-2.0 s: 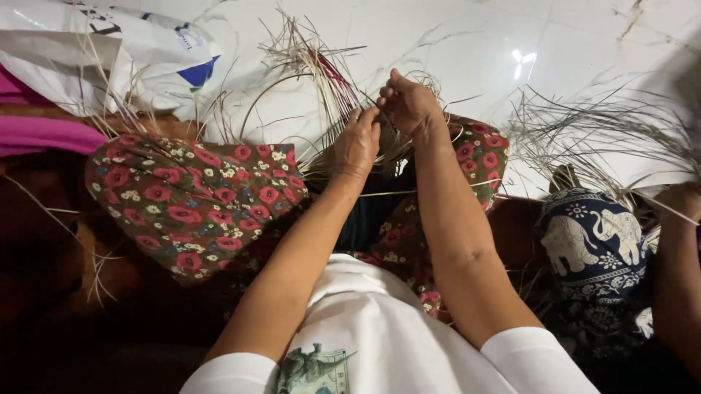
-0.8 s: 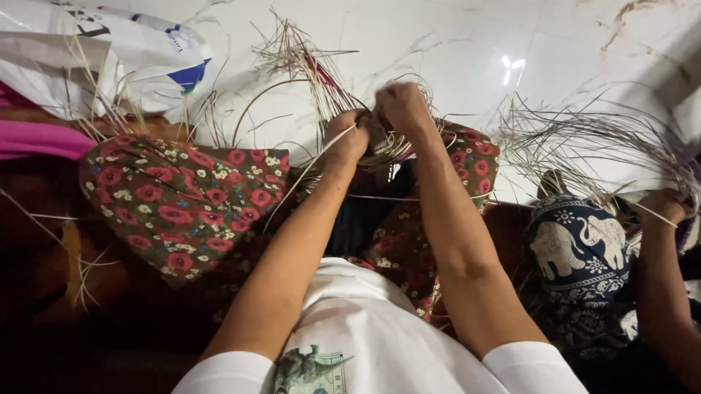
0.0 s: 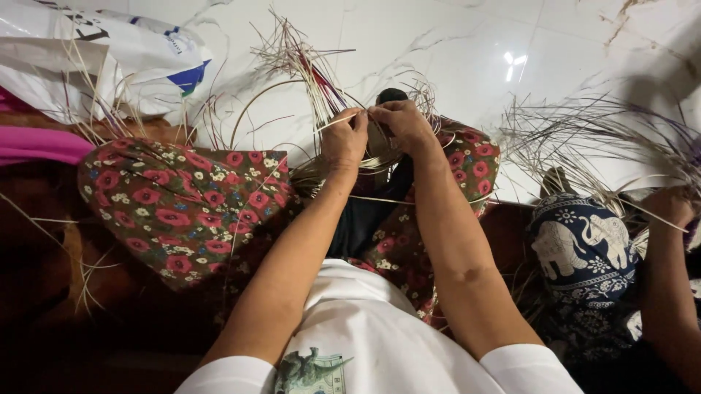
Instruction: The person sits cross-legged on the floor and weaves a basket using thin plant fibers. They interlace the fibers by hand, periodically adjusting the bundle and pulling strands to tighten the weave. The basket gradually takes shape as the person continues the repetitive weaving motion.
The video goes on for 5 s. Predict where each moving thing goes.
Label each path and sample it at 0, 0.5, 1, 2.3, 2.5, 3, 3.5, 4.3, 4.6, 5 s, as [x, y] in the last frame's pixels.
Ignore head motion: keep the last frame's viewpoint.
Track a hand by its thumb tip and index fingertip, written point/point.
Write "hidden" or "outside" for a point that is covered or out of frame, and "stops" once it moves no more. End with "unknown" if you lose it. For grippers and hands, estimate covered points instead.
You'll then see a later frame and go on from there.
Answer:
woven basket with purple stripe and loose fiber ends: [379, 148] [378, 152] [376, 151] [354, 159] [351, 161] [356, 164] [354, 162] [348, 172] [336, 188] [355, 160]
single pale fiber strand: [323, 128] [323, 135] [332, 113] [336, 139] [328, 144] [248, 117] hidden hidden hidden hidden
left hand: [363, 113]/[362, 112] [363, 114]/[361, 113] [367, 106]/[367, 107] [304, 158]/[309, 155] [306, 159]/[313, 155] [194, 127]/[185, 122] [96, 224]/[93, 222] [316, 150]/[316, 145] [308, 147]/[315, 151] [316, 150]/[318, 151]
right hand: [360, 111]/[363, 113] [369, 117]/[371, 116] [366, 117]/[366, 110] [373, 116]/[375, 114] [369, 117]/[372, 118] [374, 115]/[374, 120] [373, 113]/[375, 116] [355, 184]/[338, 141] [256, 174]/[257, 166] [376, 93]/[358, 75]

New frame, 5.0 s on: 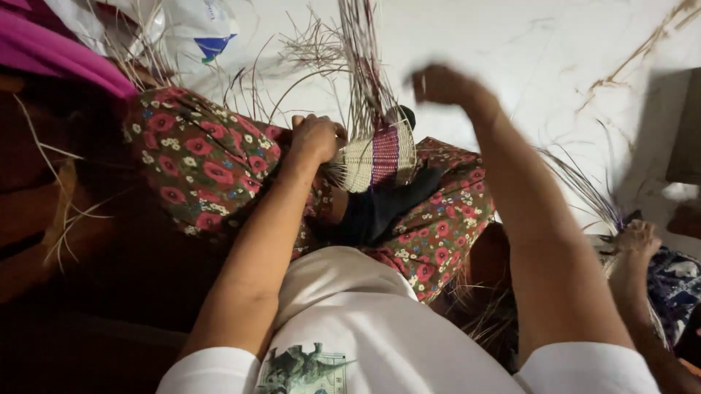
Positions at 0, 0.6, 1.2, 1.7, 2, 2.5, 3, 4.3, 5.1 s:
left hand: [341, 138]/[341, 140] [335, 135]/[339, 137] [340, 135]/[342, 136] [341, 135]/[342, 132] [340, 136]/[340, 134] [336, 132]/[341, 131] [330, 136]/[329, 127] stops
right hand: [409, 97]/[397, 78] [350, 145]/[368, 132] [372, 63]/[377, 65] [414, 132]/[411, 121] [387, 129]/[397, 119] [356, 141]/[359, 137] [346, 122]/[356, 128] [352, 133]/[356, 130] [353, 146]/[366, 146]

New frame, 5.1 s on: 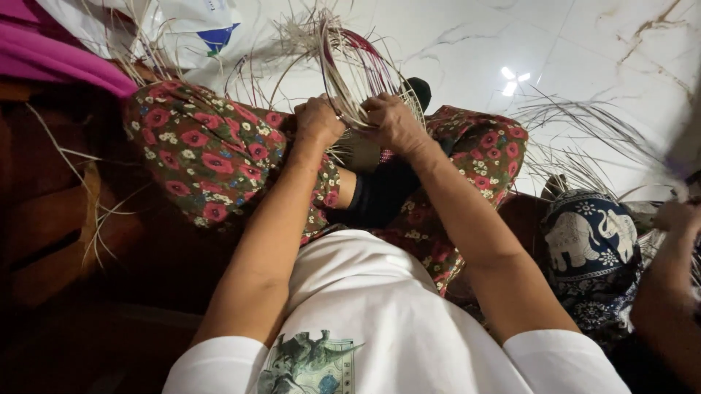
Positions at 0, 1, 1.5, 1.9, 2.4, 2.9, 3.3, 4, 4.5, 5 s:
left hand: [337, 117]/[334, 113] [339, 120]/[335, 118] [341, 120]/[338, 115] [339, 121]/[337, 120] [346, 118]/[343, 118] [342, 122]/[339, 122] [346, 124]/[344, 124] [348, 121]/[346, 125] [342, 127]/[342, 128] [346, 124]/[347, 125]
right hand: [356, 131]/[370, 130] [358, 125]/[370, 118] [359, 115]/[371, 115] [361, 120]/[371, 117] [360, 125]/[372, 122] [361, 120]/[378, 117] [360, 109]/[378, 105] [363, 124]/[376, 117] [362, 114]/[379, 107] [365, 108]/[377, 99]

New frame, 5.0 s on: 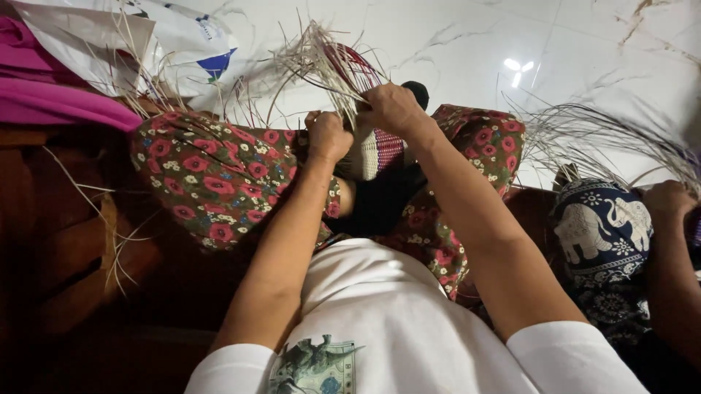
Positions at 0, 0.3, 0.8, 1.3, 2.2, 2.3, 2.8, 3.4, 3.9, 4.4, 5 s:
left hand: [342, 133]/[343, 134] [348, 129]/[348, 133] [348, 131]/[346, 132] [346, 133]/[345, 132] [357, 128]/[363, 128] [353, 130]/[356, 129] [360, 132]/[362, 127] [357, 130]/[364, 127] [366, 120]/[359, 125] [358, 129]/[363, 129] [360, 128]/[362, 129]
right hand: [358, 116]/[369, 107] [363, 126]/[371, 118] [361, 132]/[371, 117] [362, 125]/[374, 114] [368, 117]/[382, 111] [369, 114]/[382, 108] [371, 114]/[381, 107] [373, 110]/[385, 104] [372, 120]/[388, 110] [376, 115]/[386, 109] [383, 105]/[387, 104]

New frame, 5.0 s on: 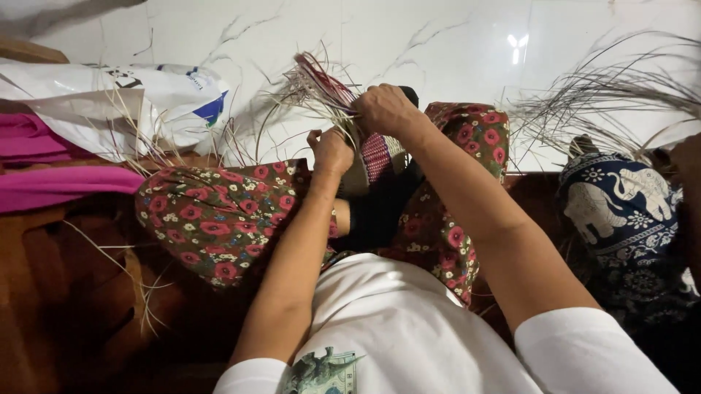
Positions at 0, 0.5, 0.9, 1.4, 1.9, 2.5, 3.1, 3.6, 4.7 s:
right hand: [360, 121]/[365, 119] [358, 134]/[366, 121] [363, 139]/[368, 128] [367, 129]/[365, 127] [359, 122]/[366, 117] [361, 113]/[366, 113] [368, 111]/[375, 112] [368, 113]/[372, 115] [373, 115]/[375, 113]

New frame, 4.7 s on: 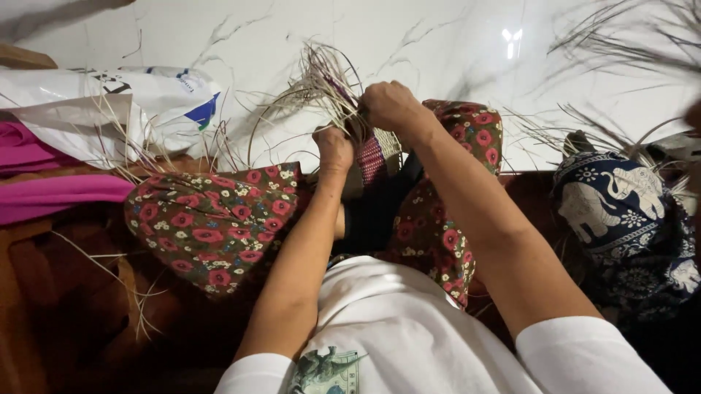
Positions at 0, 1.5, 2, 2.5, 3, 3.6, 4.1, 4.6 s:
left hand: [339, 138]/[343, 140] [348, 141]/[348, 146] [351, 134]/[348, 133] [350, 134]/[354, 135] [352, 140]/[350, 142] [351, 140]/[349, 141] [345, 135]/[349, 138] [348, 133]/[349, 134]
right hand: [368, 116]/[369, 115] [370, 117]/[372, 118] [367, 114]/[369, 113] [371, 128]/[368, 124] [368, 109]/[369, 118] [367, 122]/[368, 119] [366, 114]/[361, 113] [358, 98]/[354, 104]

